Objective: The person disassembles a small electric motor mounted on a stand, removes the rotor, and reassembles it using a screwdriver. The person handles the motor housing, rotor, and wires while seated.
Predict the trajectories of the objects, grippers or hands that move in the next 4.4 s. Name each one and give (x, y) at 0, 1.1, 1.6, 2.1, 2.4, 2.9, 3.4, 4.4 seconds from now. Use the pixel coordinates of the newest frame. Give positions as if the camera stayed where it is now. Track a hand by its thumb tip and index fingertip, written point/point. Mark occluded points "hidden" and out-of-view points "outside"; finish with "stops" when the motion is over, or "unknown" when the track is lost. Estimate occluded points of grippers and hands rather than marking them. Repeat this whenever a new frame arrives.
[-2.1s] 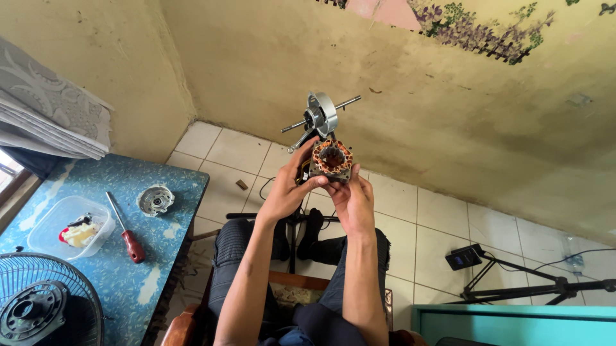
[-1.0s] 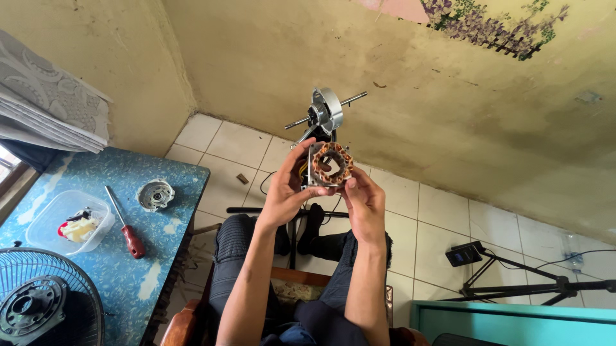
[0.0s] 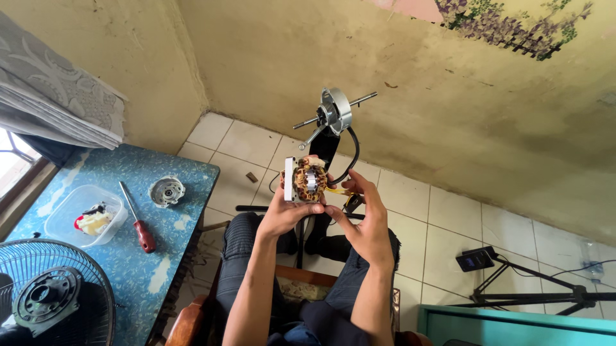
copper-wound motor stator: (305, 180) (338, 176) (319, 162) (314, 163) (312, 165) (311, 171) (314, 173) (314, 153)
left hand: (323, 207)/(314, 161) (350, 211)/(322, 158) (304, 169)/(314, 151) (286, 167)/(307, 158) (283, 166)/(302, 164) (288, 185)/(304, 145) (302, 181)/(304, 152) (299, 160)/(303, 134)
right hand: (327, 207)/(352, 172) (331, 200)/(343, 170) (322, 197)/(345, 164) (329, 192)/(344, 169) (323, 194)/(342, 171) (326, 187)/(335, 180) (338, 175)/(339, 167) (346, 175)/(365, 157)

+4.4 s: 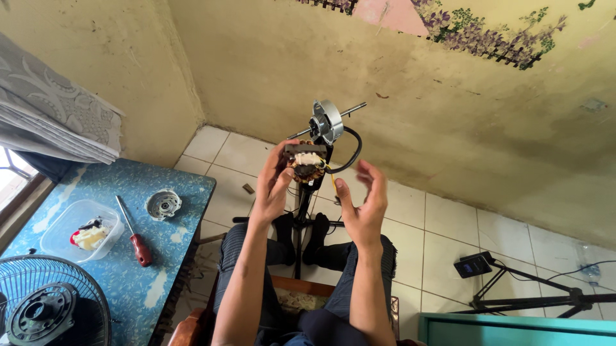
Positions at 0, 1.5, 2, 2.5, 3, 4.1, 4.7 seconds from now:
copper-wound motor stator: (306, 161) (286, 140) (312, 142) (321, 140) (321, 139) (330, 137) (332, 126)
silver motor housing with rotor shaft: (326, 121) (329, 125) (334, 122) (331, 120) (331, 122) (330, 115) (330, 109)
left hand: (291, 168)/(295, 143) (266, 139)/(287, 119) (288, 142)/(310, 123) (301, 144)/(317, 124) (301, 144)/(317, 124) (319, 152)/(312, 108) (317, 142)/(310, 103)
right hand: (338, 181)/(356, 163) (324, 134)/(343, 115) (340, 133)/(352, 119) (332, 157)/(351, 121) (318, 157)/(349, 137) (331, 153)/(348, 134) (336, 142)/(349, 123)

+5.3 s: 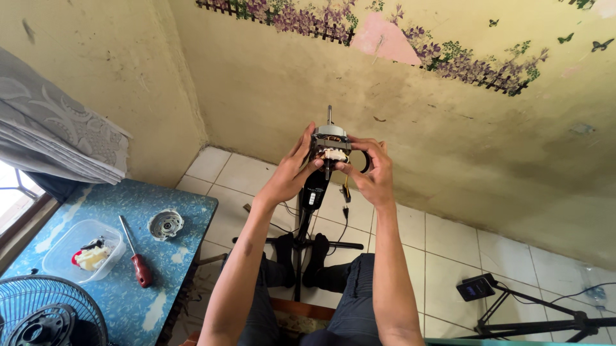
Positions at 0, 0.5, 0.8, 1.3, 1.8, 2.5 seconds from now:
left hand: (320, 160)/(311, 124) (323, 167)/(318, 128) (324, 172)/(317, 124) (324, 166)/(314, 121) (324, 167)/(316, 123) (323, 157)/(320, 125)
right hand: (336, 165)/(348, 147) (337, 163)/(352, 145) (340, 162)/(353, 143) (337, 160)/(354, 151) (339, 157)/(350, 153) (332, 174)/(338, 181)

